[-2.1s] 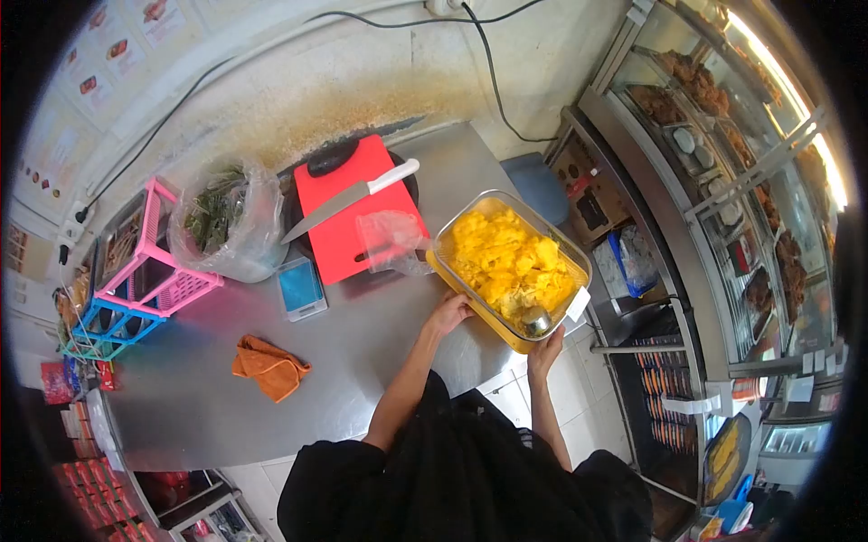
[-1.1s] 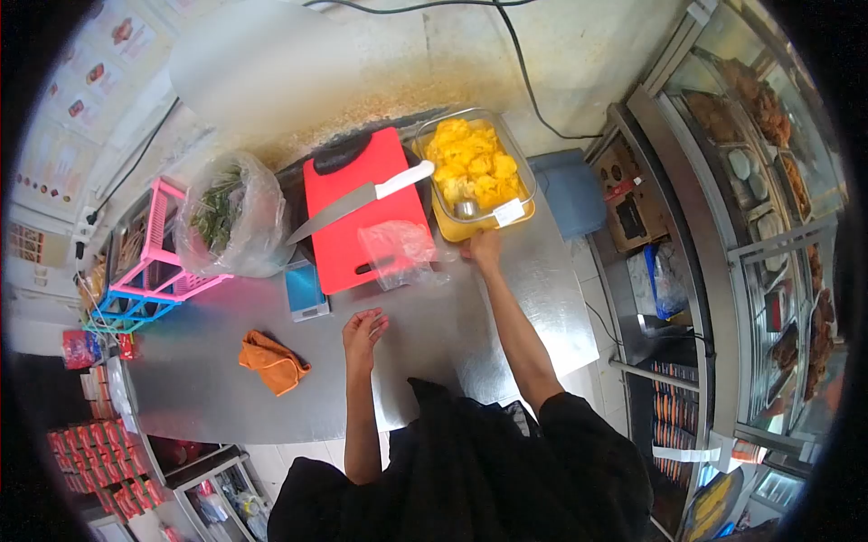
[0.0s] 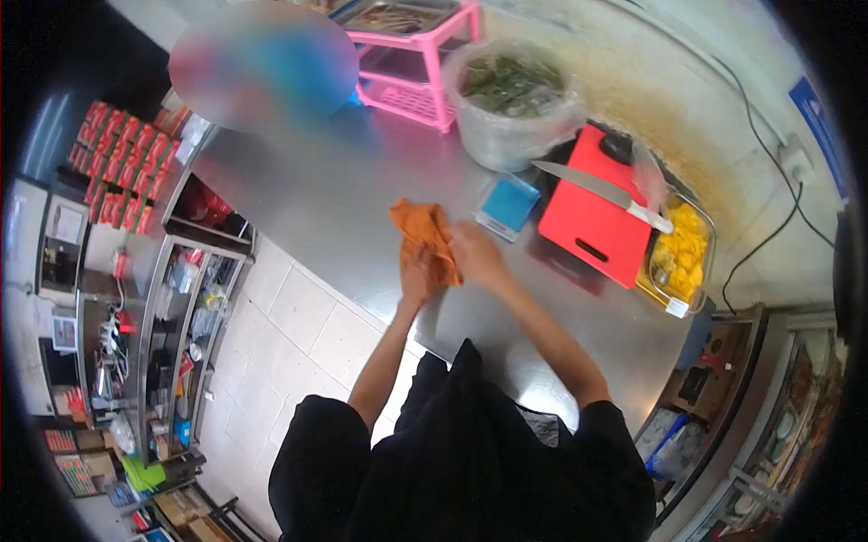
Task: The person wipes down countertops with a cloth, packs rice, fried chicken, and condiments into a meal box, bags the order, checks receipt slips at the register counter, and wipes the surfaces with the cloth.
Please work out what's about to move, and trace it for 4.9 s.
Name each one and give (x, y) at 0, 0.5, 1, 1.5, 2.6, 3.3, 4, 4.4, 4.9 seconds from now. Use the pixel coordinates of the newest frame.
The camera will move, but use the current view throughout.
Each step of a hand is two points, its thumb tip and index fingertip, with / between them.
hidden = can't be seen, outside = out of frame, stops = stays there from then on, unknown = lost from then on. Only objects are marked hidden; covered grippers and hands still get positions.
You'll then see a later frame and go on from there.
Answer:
orange cloth: (426, 237) (428, 166) (391, 137) (302, 175) (596, 438) (572, 474) (620, 353) stops
left hand: (438, 268)/(432, 242) (292, 340)/(299, 343) (266, 374)/(273, 381) (274, 378)/(286, 387) (282, 307)/(296, 325) (361, 339)/(360, 349) outside unknown
right hand: (451, 245)/(453, 230) (384, 163)/(395, 155) (341, 143)/(353, 132) (268, 168)/(273, 164) (596, 423)/(600, 431) (592, 478)/(593, 479) outside/(533, 541) outside outside

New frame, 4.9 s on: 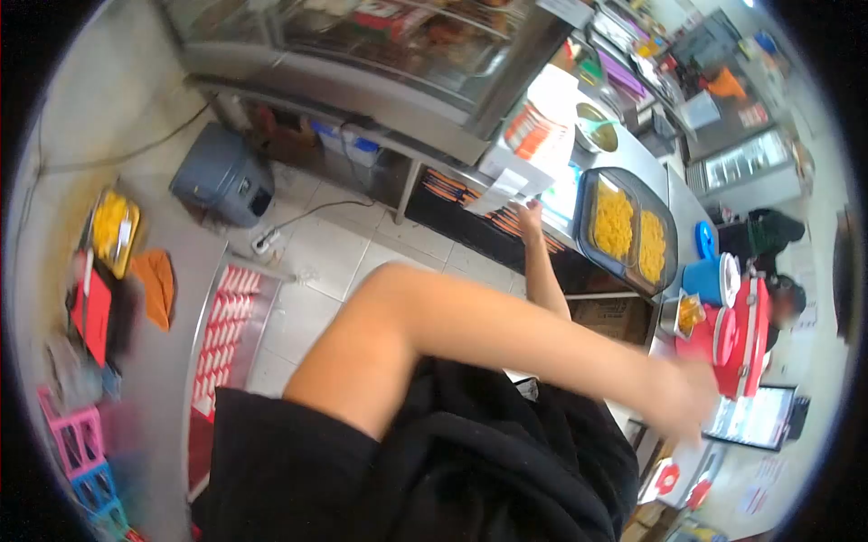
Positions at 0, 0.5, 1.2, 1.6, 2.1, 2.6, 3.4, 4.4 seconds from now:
white label backing strip: (496, 194) (505, 212) (502, 217) (503, 213) (504, 206) (488, 204) stops
small white order label: hidden hidden hidden hidden (499, 238) (411, 310) (293, 360) (305, 339)
left hand: (672, 425)/(671, 413) (488, 213)/(479, 203) (495, 233)/(493, 231) (486, 236)/(485, 235) (487, 235)/(488, 233) (407, 318)/(411, 313) (233, 427)/(239, 431) (220, 415)/(223, 414)
right hand: (511, 198)/(523, 196) (508, 225)/(505, 220) (508, 243)/(507, 238) (515, 240)/(523, 230) (521, 223)/(519, 221) (422, 321)/(425, 310) (295, 364)/(301, 357) (307, 343)/(311, 341)

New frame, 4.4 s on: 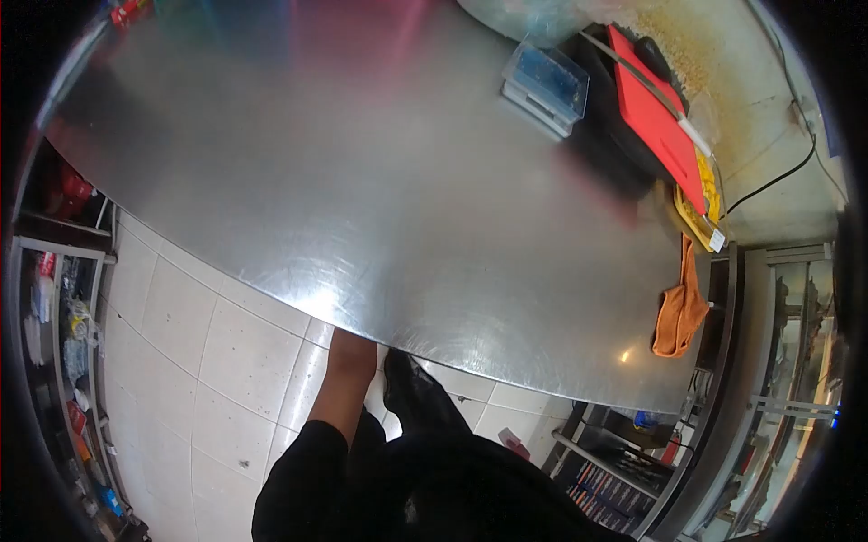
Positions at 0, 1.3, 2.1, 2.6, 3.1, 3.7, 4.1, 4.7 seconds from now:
small white order label: (509, 436) hidden (735, 447) hidden hidden hidden hidden hidden

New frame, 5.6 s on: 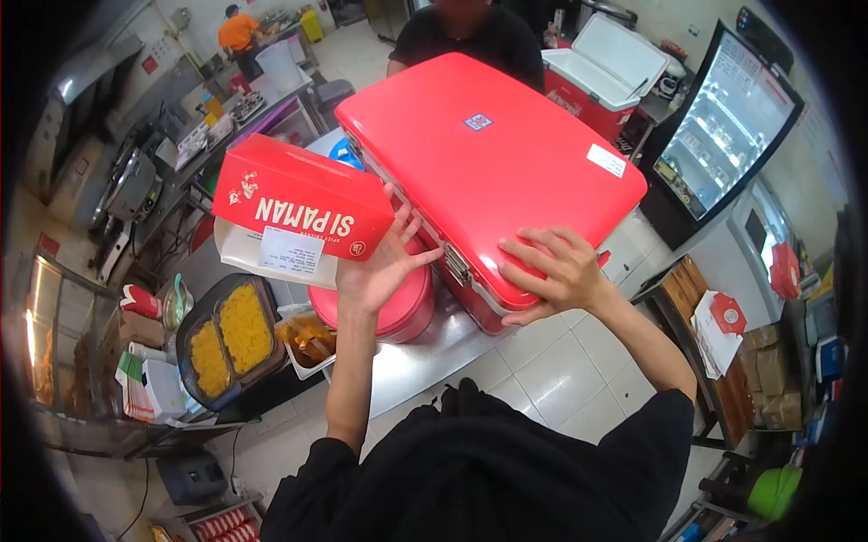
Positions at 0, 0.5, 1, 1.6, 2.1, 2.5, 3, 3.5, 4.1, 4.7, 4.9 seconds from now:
small white order label: (292, 252) (257, 178) (255, 100) (349, 178) outside outside hidden hidden hidden hidden hidden
red and white meal box: (301, 214) (254, 142) (262, 100) (298, 152) outside outside hidden hidden hidden hidden hidden
white wrapped rice portion: hidden hidden hidden (431, 454) outside outside hidden hidden hidden hidden hidden
left hand: (353, 209)/(396, 185) (338, 107)/(408, 78) (346, 62)/(432, 56) (287, 241)/(308, 211) outside outside unknown
right hand: (507, 309)/(514, 264) (543, 322)/(561, 291) (501, 284)/(473, 252) (447, 488)/(440, 425) outside outside unknown

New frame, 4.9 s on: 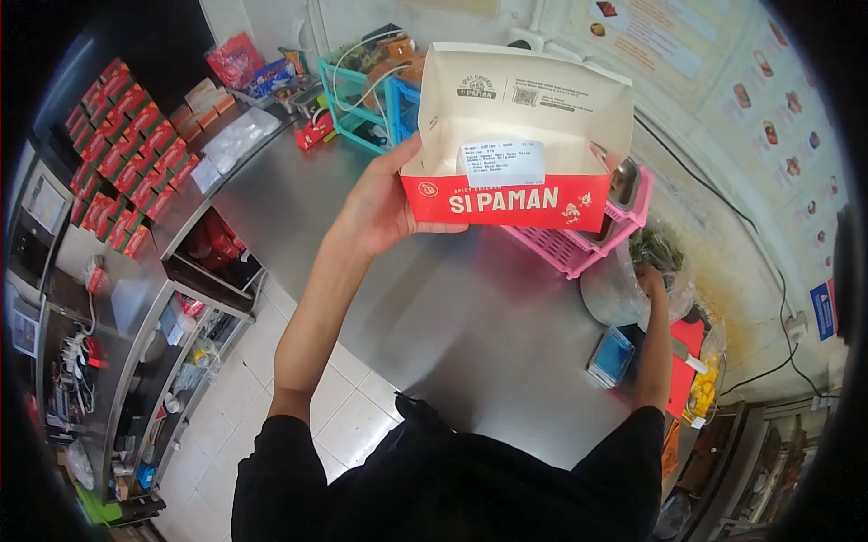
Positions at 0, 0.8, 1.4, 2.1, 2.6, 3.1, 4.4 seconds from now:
small white order label: (503, 163) (482, 307) hidden hidden hidden hidden hidden
red and white meal box: (518, 142) (491, 288) (476, 313) (472, 289) (459, 289) (436, 287) (443, 289)
white wrapped rice portion: hidden (477, 285) (468, 313) (456, 304) (461, 298) (440, 296) hidden
small packet of greens: hidden (639, 319) (515, 348) (454, 287) (444, 283) (444, 283) hidden
left hand: (421, 132)/(453, 146) (442, 273)/(448, 263) (446, 278)/(443, 271) (434, 253)/(435, 256) (429, 242)/(432, 245) (407, 236)/(409, 237) (287, 343)/(286, 334)
right hand: (631, 274)/(639, 274) (643, 318)/(644, 310) (531, 342)/(529, 338) (467, 290)/(464, 284) (440, 149)/(449, 143) (454, 131)/(470, 127) (274, 340)/(273, 329)

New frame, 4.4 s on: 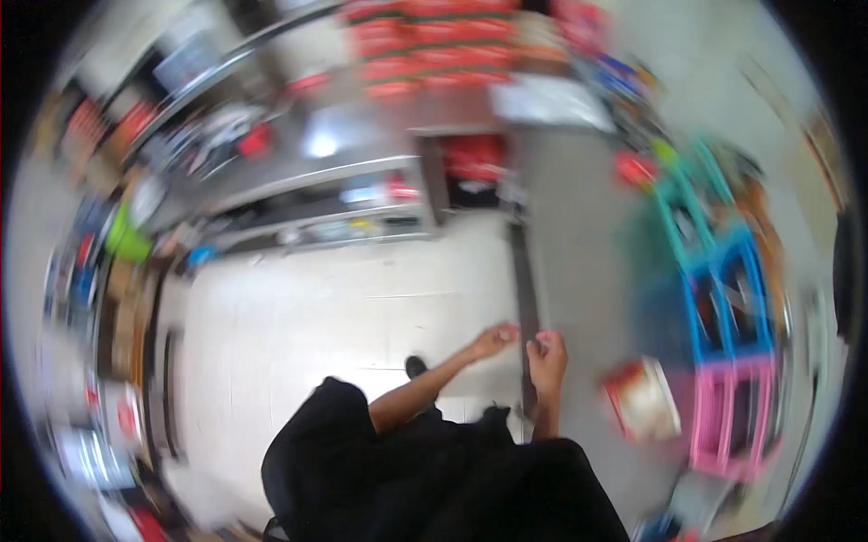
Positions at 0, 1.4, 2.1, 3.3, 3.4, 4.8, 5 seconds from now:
long printed receipt: hidden (235, 131) (211, 106) (491, 327) (536, 362) (620, 434) (620, 434)
left hand: (515, 339)/(516, 328) (211, 184)/(215, 185) (220, 118)/(231, 116) (559, 306)/(593, 337) (601, 342)/(619, 374) (577, 419)/(566, 417) (588, 436)/(578, 432)
right hand: (530, 345)/(540, 338) (233, 125)/(244, 119) (217, 106)/(219, 107) (464, 354)/(447, 346) (500, 382)/(481, 371) (631, 510)/(627, 511) outside

